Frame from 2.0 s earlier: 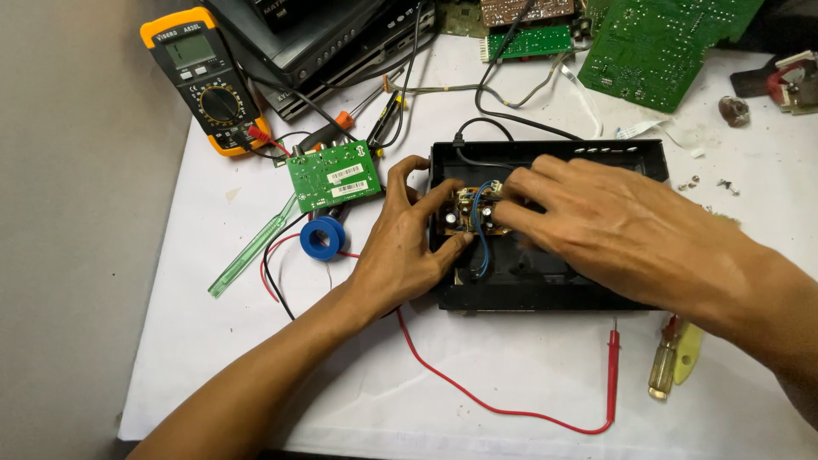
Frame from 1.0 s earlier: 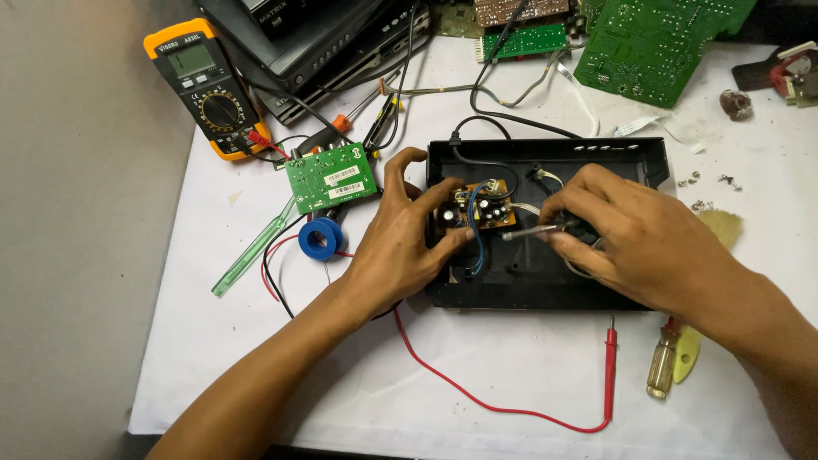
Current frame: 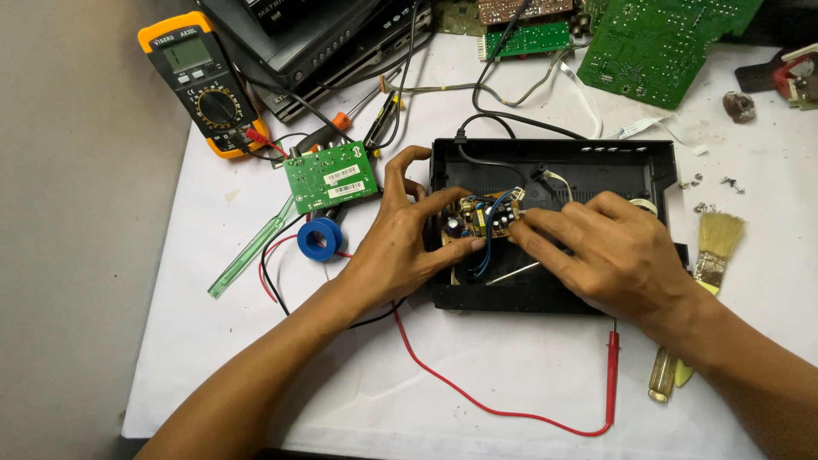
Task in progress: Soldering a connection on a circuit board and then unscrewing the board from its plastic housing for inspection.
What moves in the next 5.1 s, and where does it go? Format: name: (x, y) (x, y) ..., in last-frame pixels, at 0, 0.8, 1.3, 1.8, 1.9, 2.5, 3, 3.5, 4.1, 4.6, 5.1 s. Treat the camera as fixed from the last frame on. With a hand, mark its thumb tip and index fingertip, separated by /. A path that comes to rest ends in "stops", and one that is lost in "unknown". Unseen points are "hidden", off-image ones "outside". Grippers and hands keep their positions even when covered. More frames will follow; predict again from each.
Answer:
small green and brown circuit board with white ribbon cable: (482, 217) (480, 226) (481, 233) (482, 235) (482, 234) (466, 195) (458, 187) (464, 197) (340, 128) (486, 266) (549, 312)
black plastic housing: (555, 226) (556, 235) (557, 246) stops
stubby black-handled screwdriver: (527, 268) (529, 278) (525, 296) (521, 310) (523, 307) (771, 190) (762, 180) (627, 270) (628, 262) (667, 269) (643, 296)
left hand: (478, 246)/(471, 197) (477, 254)/(470, 201) (473, 262)/(478, 203) (469, 263)/(477, 200) (470, 263)/(477, 199) (456, 229)/(466, 169) (446, 218)/(450, 165) (457, 229)/(459, 175) (358, 169)/(299, 118) (471, 285)/(473, 290) (541, 340)/(563, 348)
right hand: (534, 220)/(512, 221) (535, 236)/(516, 242) (526, 255)/(513, 260) (520, 260)/(506, 263) (523, 259)/(504, 258) (741, 168)/(744, 157) (736, 184)/(746, 175) (609, 260)/(612, 245) (590, 270)/(585, 236) (635, 267)/(576, 237) (582, 294)/(574, 282)

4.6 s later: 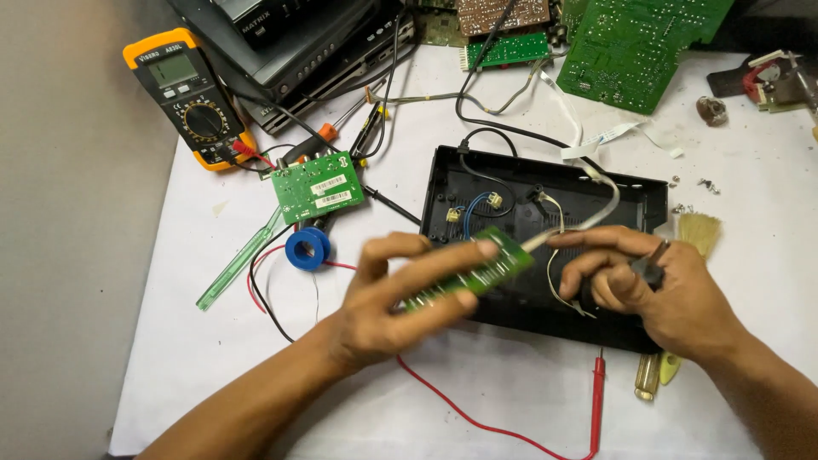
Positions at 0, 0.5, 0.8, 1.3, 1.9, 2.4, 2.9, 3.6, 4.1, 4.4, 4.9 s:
small green and brown circuit board with white ribbon cable: (465, 272) (532, 316) (539, 266) (511, 245) (384, 165) (296, 134) (288, 142) (457, 224) (499, 245) (514, 266) (529, 278)
black plastic housing: (543, 248) (543, 248) (543, 248) (543, 248) (538, 246) (535, 225) (520, 34) (526, 67) stops
stubby black-handled screwdriver: (644, 271) (624, 298) (646, 273) (634, 288) (598, 361) (583, 345) (562, 154) (622, 120) (608, 295) (742, 217) (644, 190)
left hand: (450, 291)/(454, 296) (522, 344)/(543, 351) (499, 318)/(498, 227) (485, 289)/(478, 222) (377, 212)/(340, 154) (304, 192)/(239, 135) (296, 201)/(227, 143) (435, 254)/(428, 203) (474, 267)/(480, 221) (484, 284)/(499, 237) (511, 313)/(513, 244)
right hand: (612, 270)/(558, 242) (565, 297)/(557, 286) (585, 262)/(586, 245) (591, 275)/(573, 268) (565, 349)/(571, 310) (565, 314)/(571, 287) (548, 146)/(561, 112) (578, 129)/(600, 88) (603, 317)/(610, 296) (777, 213)/(721, 217) (638, 203)/(652, 161)

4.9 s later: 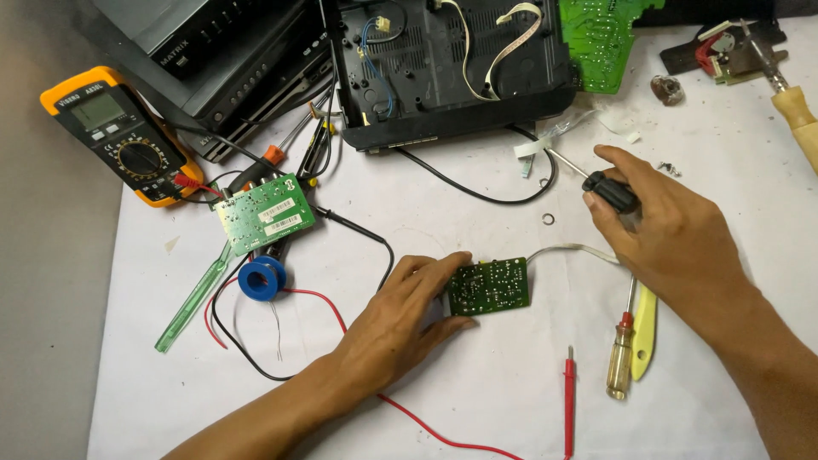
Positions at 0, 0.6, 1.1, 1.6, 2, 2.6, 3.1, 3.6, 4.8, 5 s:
stubby black-handled screwdriver: (598, 183) (577, 169) stops
red multimeter probe: (569, 402) (569, 402) (569, 402) (569, 410) (548, 393) (512, 369) stops
left hand: (473, 323)/(467, 253) (470, 324)/(459, 250) (460, 311)/(451, 256) (459, 309)/(450, 251) (458, 309)/(445, 244) (458, 310)/(445, 246) (458, 309)/(446, 250) (451, 317)/(423, 261) (448, 334)/(403, 284) (448, 335)/(403, 283)
right hand: (595, 196)/(603, 151) (659, 194)/(654, 169) (635, 322)/(609, 305) (602, 374)/(562, 401) (563, 363)/(545, 381) (538, 377)/(507, 366) (535, 297)/(526, 267) (540, 300)/(541, 264) (559, 316)/(567, 280) (559, 315)/(565, 278)

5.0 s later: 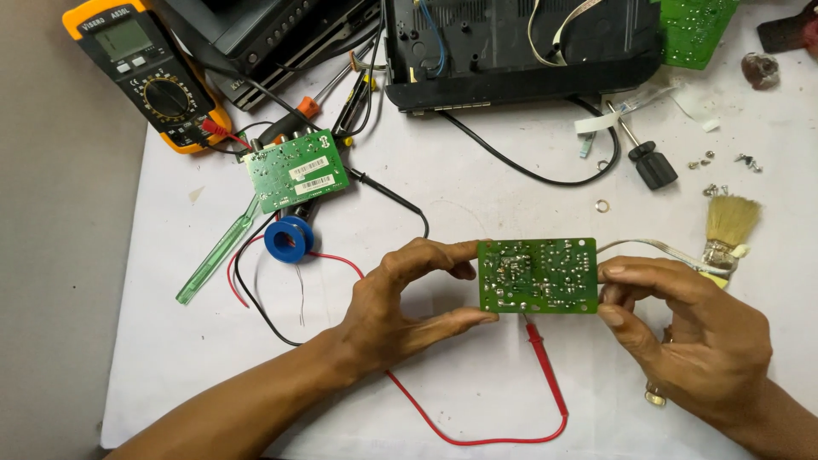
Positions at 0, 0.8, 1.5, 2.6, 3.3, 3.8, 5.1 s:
left hand: (487, 322)/(447, 262) (487, 317)/(452, 258) (488, 317)/(456, 261) (489, 320)/(463, 249) (493, 321)/(469, 253) (491, 319)/(474, 260) (503, 321)/(502, 292)
right hand: (608, 312)/(621, 273) (605, 310)/(621, 273) (604, 310)/(621, 272) (599, 307)/(616, 259) (598, 307)/(620, 252) (600, 303)/(623, 248) (540, 333)/(559, 234)

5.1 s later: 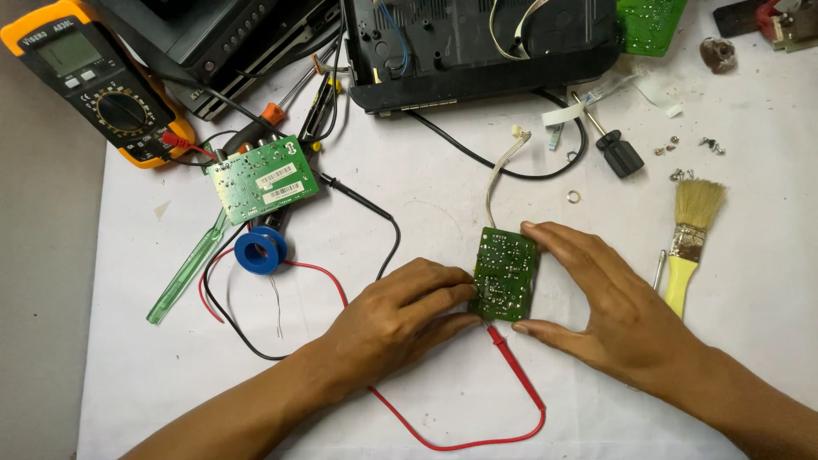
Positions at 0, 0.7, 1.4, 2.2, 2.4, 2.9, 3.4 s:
small green and brown circuit board with white ribbon cable: (505, 275) (519, 245) (515, 238) (504, 237) (504, 237) (509, 245) (508, 254)
left hand: (479, 319)/(476, 290) (471, 314)/(486, 281) (470, 309)/(487, 277) (450, 294)/(468, 279) (447, 289)/(462, 278) (456, 296)/(477, 270) (456, 276)/(471, 234)
right hand: (520, 328)/(530, 229) (539, 298)/(556, 208) (537, 295)/(545, 182) (576, 266)/(587, 186) (589, 254)/(581, 207) (535, 249)/(526, 191) (523, 289)/(532, 203)

